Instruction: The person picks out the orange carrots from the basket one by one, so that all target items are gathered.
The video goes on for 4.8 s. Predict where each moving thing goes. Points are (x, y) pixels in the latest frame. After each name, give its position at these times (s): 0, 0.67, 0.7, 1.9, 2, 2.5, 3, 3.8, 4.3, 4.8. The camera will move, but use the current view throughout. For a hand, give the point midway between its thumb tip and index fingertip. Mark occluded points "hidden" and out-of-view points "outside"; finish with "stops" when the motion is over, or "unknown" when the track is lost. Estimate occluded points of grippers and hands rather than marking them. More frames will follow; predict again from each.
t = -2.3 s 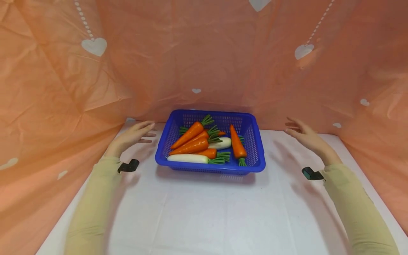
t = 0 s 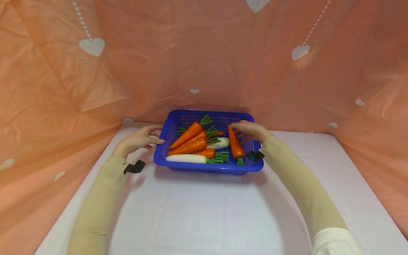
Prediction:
orange toy carrot: (236, 145) (235, 145) (235, 145) (232, 141) (232, 137) (245, 121) (272, 120) (280, 150) (277, 150) (274, 149)
right hand: (229, 127) (227, 132) (227, 132) (226, 134) (227, 130) (242, 112) (271, 112) (278, 144) (275, 144) (272, 144)

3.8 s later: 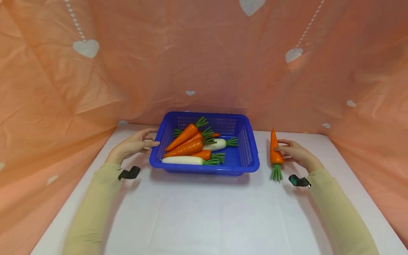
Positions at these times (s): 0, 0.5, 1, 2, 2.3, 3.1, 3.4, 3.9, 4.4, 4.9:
right hand: (273, 145) (270, 145) (267, 145) (271, 146) (272, 148) (273, 146) (275, 135) (262, 114) (232, 109) (206, 127)

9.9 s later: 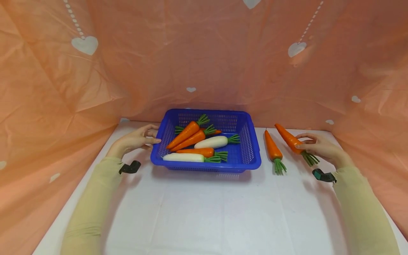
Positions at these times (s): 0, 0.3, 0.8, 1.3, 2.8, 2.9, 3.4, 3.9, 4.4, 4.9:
orange toy carrot: (273, 148) (273, 148) (273, 148) (271, 148) (260, 143) stops
orange toy carrot: (291, 140) (291, 147) (285, 148) (281, 148) (271, 144) stops
right hand: (294, 143) (292, 147) (285, 148) (282, 149) (270, 144) (270, 144) (276, 139) (279, 115) (246, 104) (213, 118)

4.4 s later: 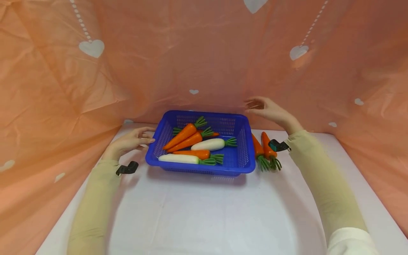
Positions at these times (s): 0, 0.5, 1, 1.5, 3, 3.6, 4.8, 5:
orange toy carrot: (183, 135) (183, 135) (183, 135) (182, 135) (184, 136) (187, 140) (244, 110) (260, 114)
right hand: (242, 107) (209, 120) (193, 128) (186, 128) (187, 131) (189, 136) (248, 115) (262, 117)

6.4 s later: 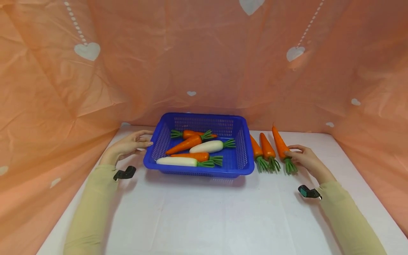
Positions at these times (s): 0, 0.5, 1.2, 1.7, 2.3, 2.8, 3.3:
right hand: (283, 150) (281, 151) (282, 152) (286, 152) (283, 123) (238, 105) (212, 110)

